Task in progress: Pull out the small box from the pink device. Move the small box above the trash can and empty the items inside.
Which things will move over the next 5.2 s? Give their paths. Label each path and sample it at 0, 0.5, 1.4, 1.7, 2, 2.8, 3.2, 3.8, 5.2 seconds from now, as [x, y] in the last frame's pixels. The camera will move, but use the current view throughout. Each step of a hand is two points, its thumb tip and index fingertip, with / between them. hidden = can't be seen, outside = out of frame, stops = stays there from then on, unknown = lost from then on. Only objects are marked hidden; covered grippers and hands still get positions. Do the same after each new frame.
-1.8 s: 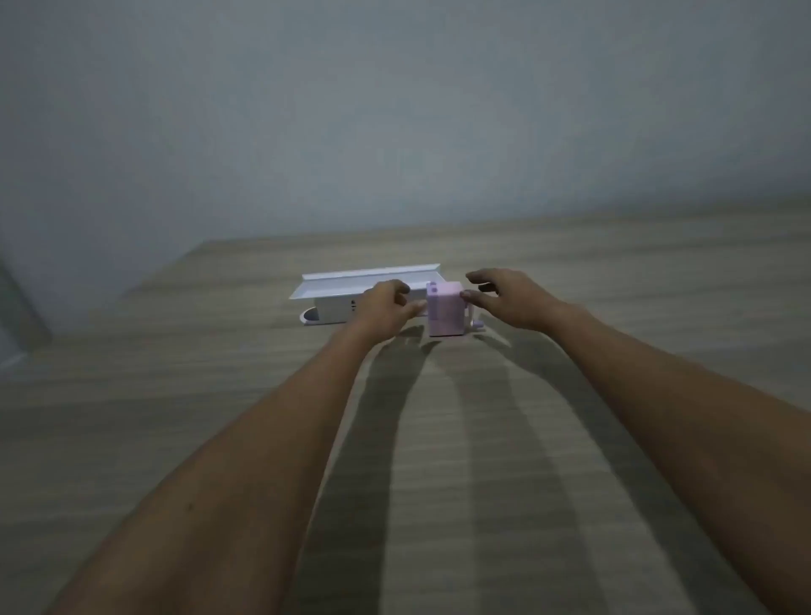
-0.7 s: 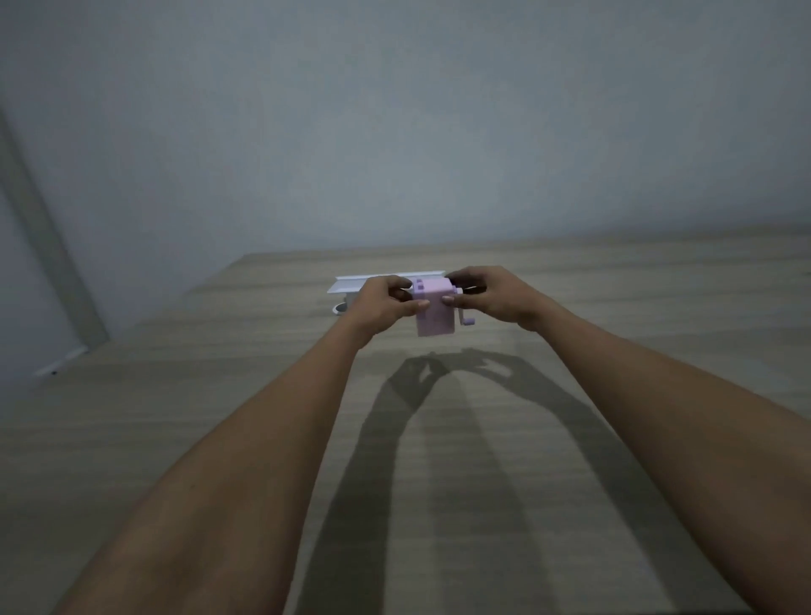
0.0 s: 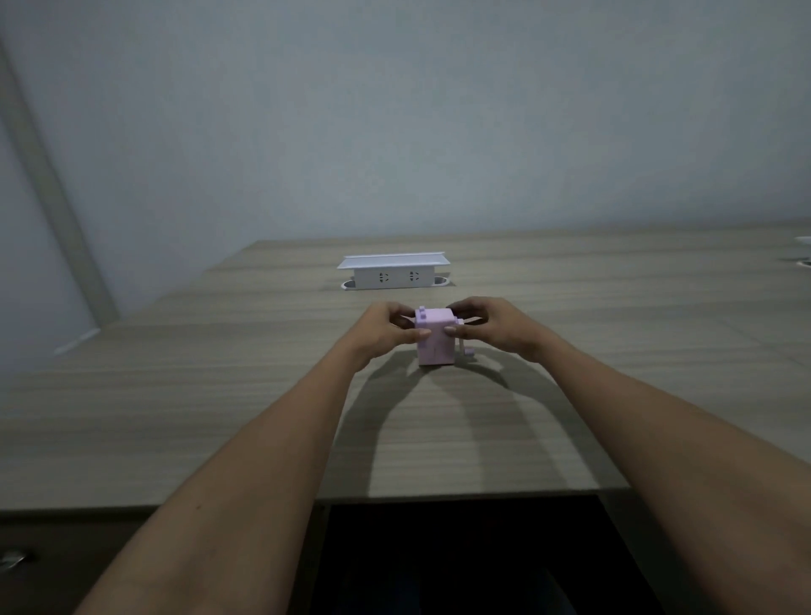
small translucent pink shavings box: hidden [425, 356] [378, 308] [425, 250] [503, 217] outside outside outside outside
left hand: [425, 336]/[420, 320] [429, 366]/[424, 335] [370, 326]/[361, 300] [416, 270]/[405, 243] [493, 237]/[479, 205] outside outside outside outside
right hand: [450, 331]/[450, 310] [450, 356]/[446, 333] [441, 321]/[443, 295] [441, 268]/[442, 245] [523, 235]/[517, 214] outside outside outside outside

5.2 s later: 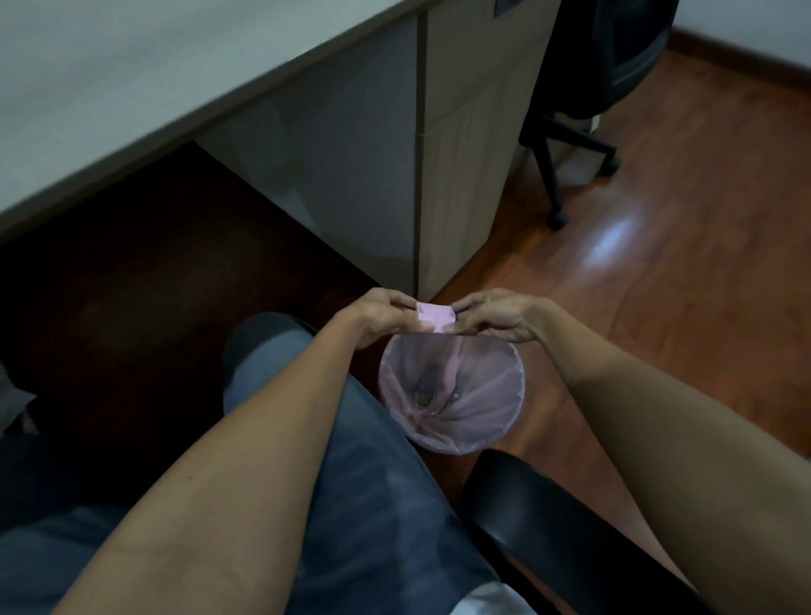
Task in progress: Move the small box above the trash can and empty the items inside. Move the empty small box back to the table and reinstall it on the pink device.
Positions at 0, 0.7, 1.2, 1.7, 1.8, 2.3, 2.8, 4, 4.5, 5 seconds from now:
small translucent pink shavings box: [436, 317] [500, 59] outside hidden hidden hidden outside outside hidden hidden
left hand: [426, 327]/[418, 312] [477, 98]/[467, 51] outside unknown
right hand: [452, 333]/[441, 322] [524, 110]/[522, 56] outside unknown

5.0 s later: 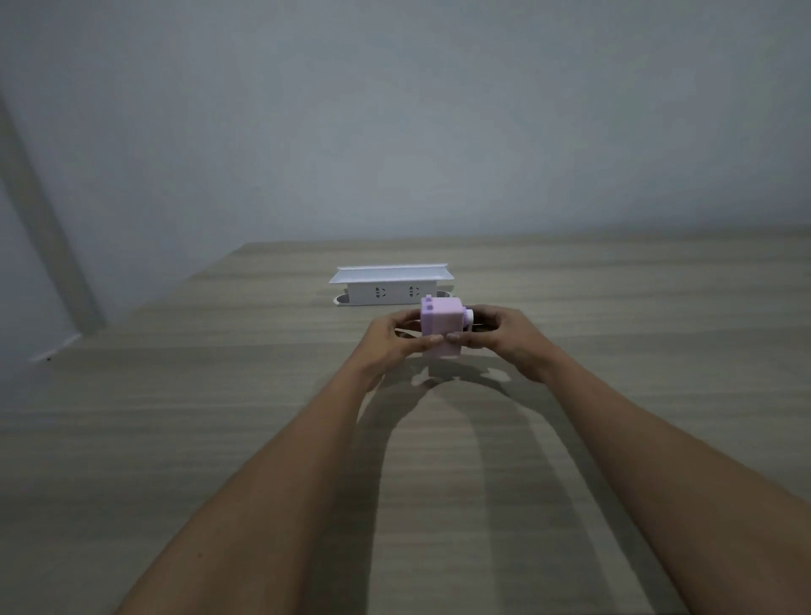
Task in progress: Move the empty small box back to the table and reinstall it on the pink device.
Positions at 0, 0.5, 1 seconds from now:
pink pencil sharpener: [442, 326] [451, 287] [454, 292]
left hand: [439, 341]/[433, 312] [449, 298]/[445, 282] [451, 304]/[442, 293]
right hand: [455, 342]/[450, 314] [460, 299]/[459, 280] [463, 303]/[462, 289]

